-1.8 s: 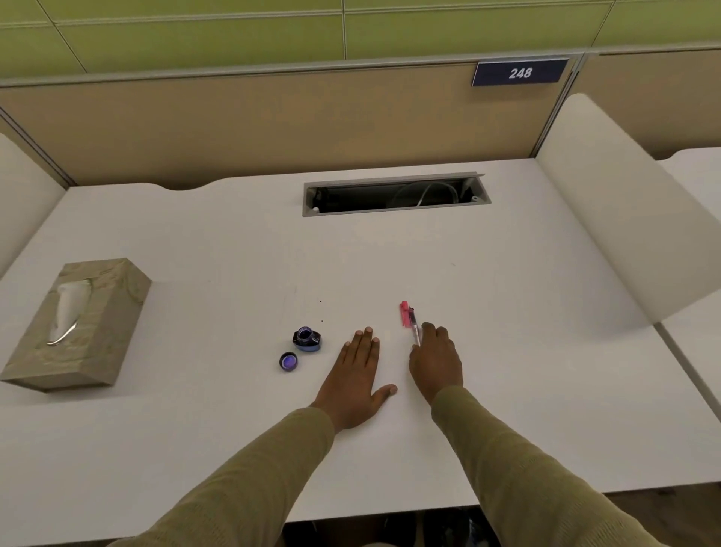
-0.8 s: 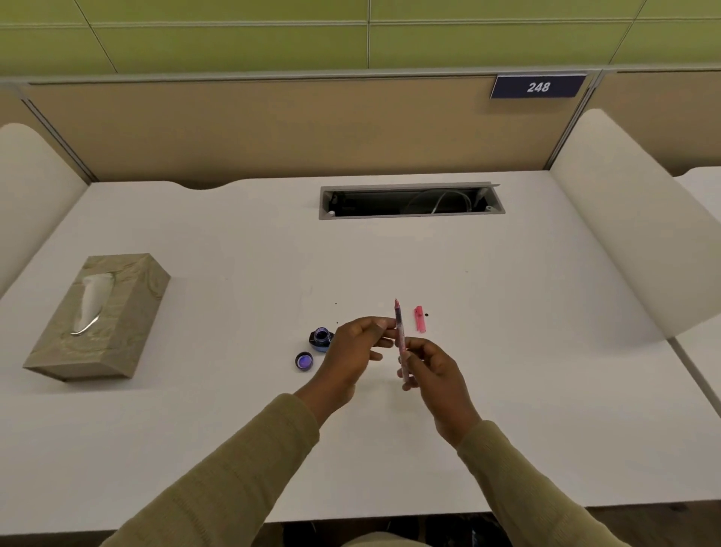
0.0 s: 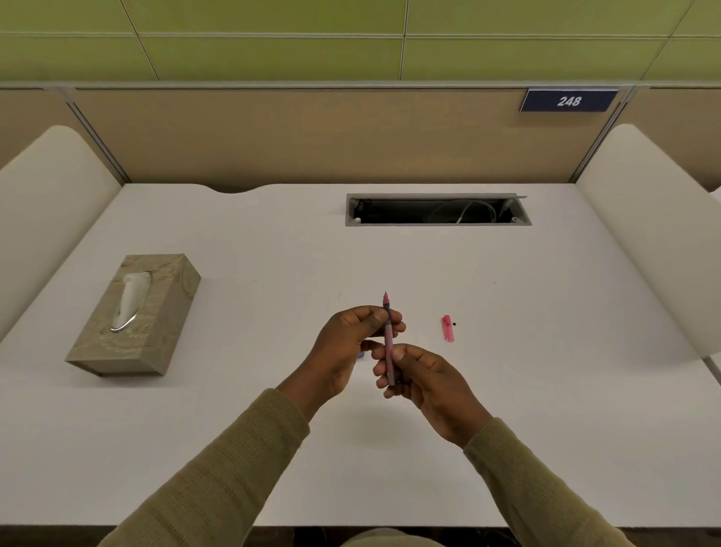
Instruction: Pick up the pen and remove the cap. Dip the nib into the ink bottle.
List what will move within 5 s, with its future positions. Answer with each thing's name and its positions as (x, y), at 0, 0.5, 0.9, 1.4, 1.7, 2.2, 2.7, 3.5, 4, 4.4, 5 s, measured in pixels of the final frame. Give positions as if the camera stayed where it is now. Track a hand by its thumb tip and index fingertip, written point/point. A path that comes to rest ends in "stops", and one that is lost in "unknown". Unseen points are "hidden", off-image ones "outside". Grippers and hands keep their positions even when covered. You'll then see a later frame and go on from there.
pale pink pen barrel: (390, 356) (381, 352) (381, 348) (381, 347) (383, 349) (385, 342) (391, 349) (394, 342) (398, 358) (404, 372) (483, 345)
left hand: (377, 312)/(398, 318) (370, 310)/(389, 315) (367, 311)/(387, 313) (368, 306)/(387, 309) (370, 307)/(389, 311) (373, 308)/(392, 310) (377, 306)/(395, 309) (380, 306)/(399, 307) (380, 306)/(398, 307) (370, 292)/(387, 292) (379, 305)/(395, 305)
right hand: (397, 350)/(373, 356) (387, 344)/(369, 352) (382, 344)/(374, 350) (390, 337)/(367, 348) (393, 330)/(365, 339) (381, 338)/(370, 338) (397, 329)/(369, 338) (387, 341)/(379, 336) (395, 335)/(376, 338) (395, 354)/(386, 360) (479, 349)/(482, 352)

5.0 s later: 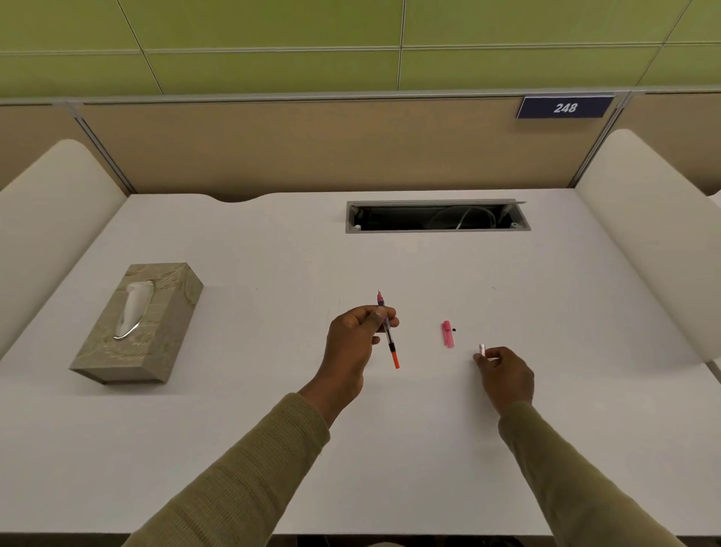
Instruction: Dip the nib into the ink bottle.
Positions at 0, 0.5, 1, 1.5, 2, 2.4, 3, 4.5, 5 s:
fountain pen nib section with ink converter: (388, 329) (392, 340) (395, 337) (394, 332) (386, 320) (381, 319) (368, 316) (355, 327) (354, 329)
pale pink pen barrel: (482, 351) (459, 341) (459, 355) (451, 354) (451, 354) (451, 354) (451, 354) hidden hidden
left hand: (377, 312)/(393, 312) (382, 320)/(396, 321) (387, 319)/(401, 319) (385, 314)/(400, 314) (376, 304)/(389, 301) (353, 301)/(355, 297) (360, 323)/(361, 322) (354, 338)/(355, 331) (353, 341)/(353, 334)
right hand: (479, 355)/(483, 358) (456, 341)/(463, 344) (467, 343)/(470, 345) (465, 335)/(465, 340) (396, 336)/(382, 340) (407, 314)/(402, 315) (378, 302)/(374, 303) (357, 317)/(356, 318) (353, 316)/(359, 314)

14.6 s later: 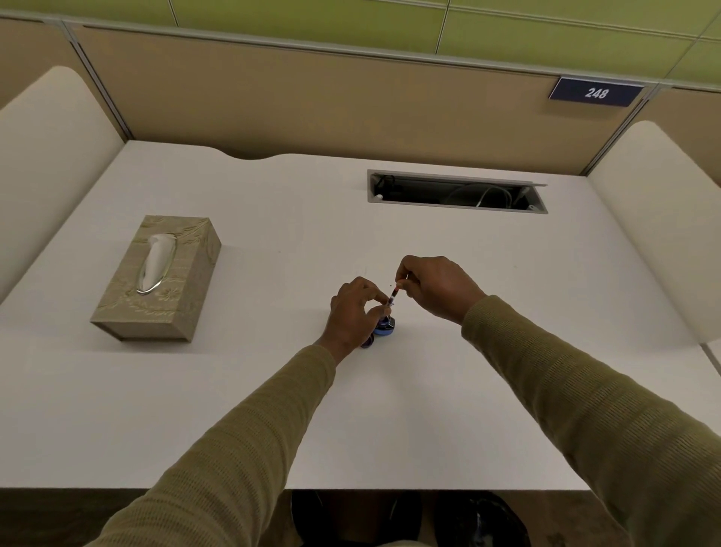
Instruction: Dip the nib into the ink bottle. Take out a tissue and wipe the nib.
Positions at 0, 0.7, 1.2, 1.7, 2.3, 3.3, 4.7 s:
fountain pen nib section with ink converter: (392, 298) (394, 294) (394, 298) (397, 303) (405, 306) (412, 314) (398, 311)
left hand: (389, 308)/(390, 303) (392, 305)/(388, 301) (391, 306)/(390, 301) (386, 303)/(384, 296) (358, 307)/(361, 304) (354, 318)/(356, 316) (339, 320)/(340, 318)
right hand: (402, 278)/(402, 281) (403, 274)/(403, 278) (402, 285)/(395, 283) (414, 284)/(410, 286) (431, 295)/(425, 297) (430, 321)/(425, 321) (410, 330)/(400, 322)

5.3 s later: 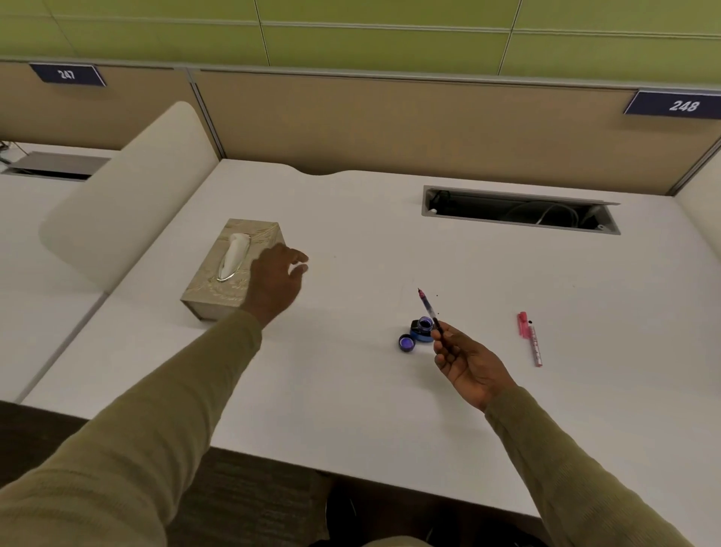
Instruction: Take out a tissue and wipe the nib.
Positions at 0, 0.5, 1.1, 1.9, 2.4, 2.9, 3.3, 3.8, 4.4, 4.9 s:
white tissue: (234, 254) (238, 245) (241, 236) (324, 257) (408, 302) (412, 290) (421, 289) (425, 293) (407, 280) (425, 296)
left hand: (299, 268)/(301, 265) (231, 253)/(231, 247) (240, 239)/(236, 240) (324, 237)/(312, 252) (395, 279)/(388, 303) (394, 318)/(413, 299) (419, 306)/(424, 291) (417, 295)/(417, 295) (400, 278)/(399, 283) (411, 298)/(420, 302)

